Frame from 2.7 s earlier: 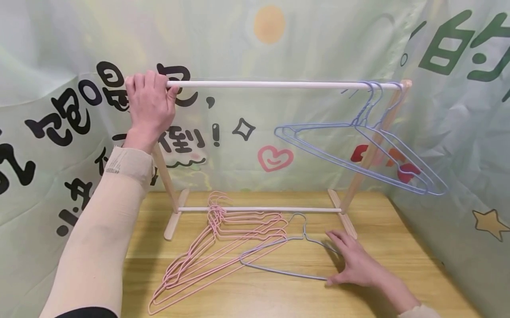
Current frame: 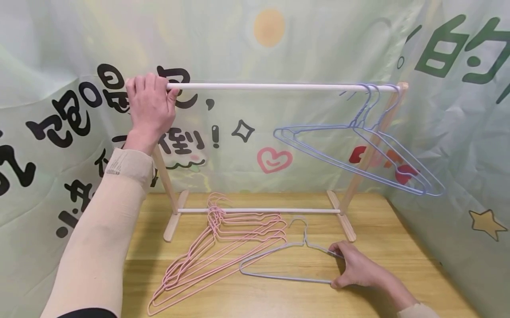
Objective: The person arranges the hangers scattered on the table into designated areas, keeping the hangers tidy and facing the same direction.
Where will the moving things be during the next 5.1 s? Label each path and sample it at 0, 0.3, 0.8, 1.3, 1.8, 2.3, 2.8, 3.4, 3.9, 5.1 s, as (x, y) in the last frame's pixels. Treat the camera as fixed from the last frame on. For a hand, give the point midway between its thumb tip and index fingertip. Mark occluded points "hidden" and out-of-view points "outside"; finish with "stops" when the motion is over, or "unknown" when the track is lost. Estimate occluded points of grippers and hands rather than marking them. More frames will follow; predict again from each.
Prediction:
blue wire hanger: (300, 262) (298, 262) (298, 247) (307, 219) (328, 195) (350, 170) (359, 146) (357, 142) (352, 146) (349, 153)
right hand: (335, 271) (334, 268) (335, 255) (343, 232) (361, 212) (380, 186) (388, 160) (386, 157) (379, 160) (371, 162)

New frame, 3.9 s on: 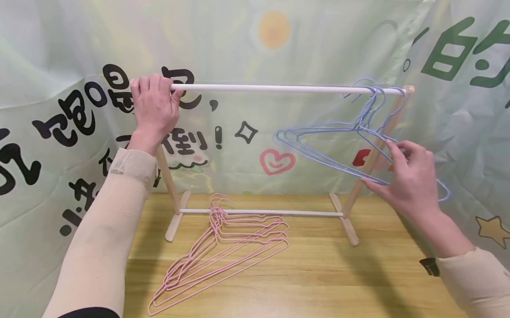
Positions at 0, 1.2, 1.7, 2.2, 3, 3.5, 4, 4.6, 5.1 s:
right hand: (383, 164) (375, 166) (375, 167) (413, 135) (407, 118) stops

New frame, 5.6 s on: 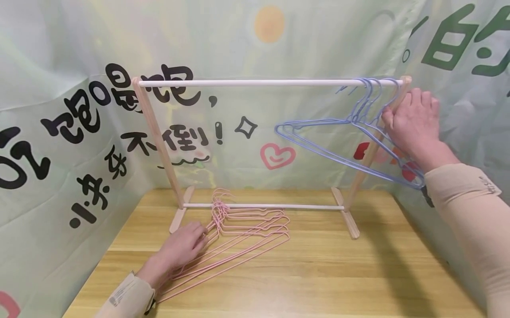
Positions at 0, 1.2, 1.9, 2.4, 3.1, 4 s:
pink wire hanger: (220, 248) (221, 245) (219, 236) (211, 212) (182, 153) (160, 138)
left hand: (211, 238) (213, 240) (209, 229) (199, 205) (162, 149) (142, 131)

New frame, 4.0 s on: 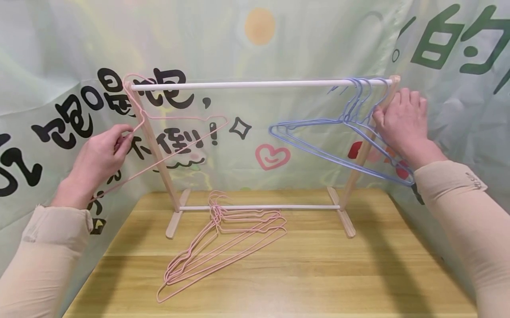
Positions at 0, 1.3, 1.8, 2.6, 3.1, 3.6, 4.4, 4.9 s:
left hand: (135, 134) (139, 142) (135, 141) (158, 175) (192, 207) (208, 232) (211, 243) (211, 241)

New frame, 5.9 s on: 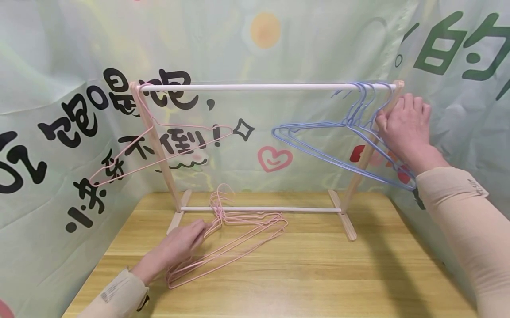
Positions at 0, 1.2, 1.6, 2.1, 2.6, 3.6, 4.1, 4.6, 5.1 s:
pink wire hanger: (221, 239) (193, 173) (184, 146) (179, 143) (176, 143) (172, 150) (169, 150) stops
left hand: (211, 233) (180, 168) (166, 140) (162, 133) (159, 132) (157, 140) (152, 140) (149, 141) (148, 153)

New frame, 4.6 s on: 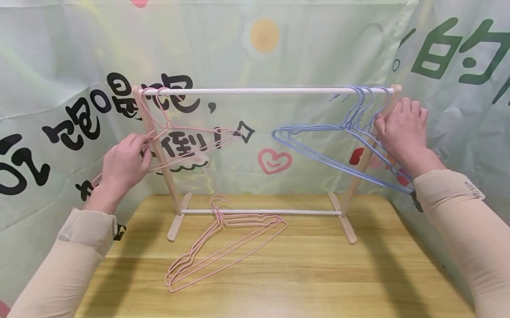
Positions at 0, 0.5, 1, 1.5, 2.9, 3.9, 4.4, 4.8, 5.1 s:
pink wire hanger: (225, 246) (225, 246) (225, 246) (225, 246) (225, 244) (225, 244) (224, 241) (223, 239) (222, 234)
left hand: (151, 143) (151, 154) (172, 183) (195, 205) (213, 237) (213, 234) (213, 230) (213, 226) (213, 222)

